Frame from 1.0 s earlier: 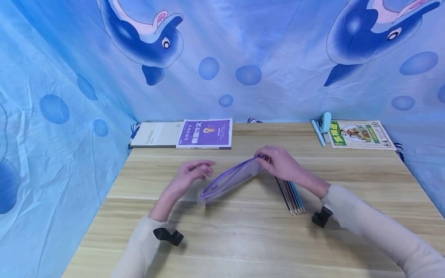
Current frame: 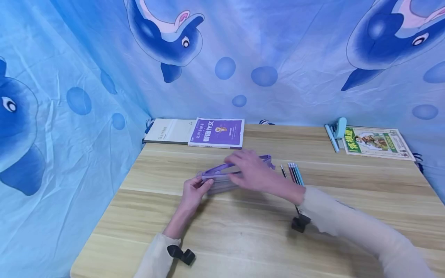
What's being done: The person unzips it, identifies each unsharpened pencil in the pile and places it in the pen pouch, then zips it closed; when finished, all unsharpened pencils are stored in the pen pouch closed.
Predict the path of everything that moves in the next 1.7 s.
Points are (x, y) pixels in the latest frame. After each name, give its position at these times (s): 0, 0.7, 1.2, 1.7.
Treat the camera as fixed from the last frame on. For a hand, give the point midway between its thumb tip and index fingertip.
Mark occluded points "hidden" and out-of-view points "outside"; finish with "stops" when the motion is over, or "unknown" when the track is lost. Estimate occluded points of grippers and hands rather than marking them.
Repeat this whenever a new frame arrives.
left hand: (209, 181) (207, 182) (205, 178) (198, 173)
right hand: (223, 170) (192, 172) (213, 170) (263, 154)

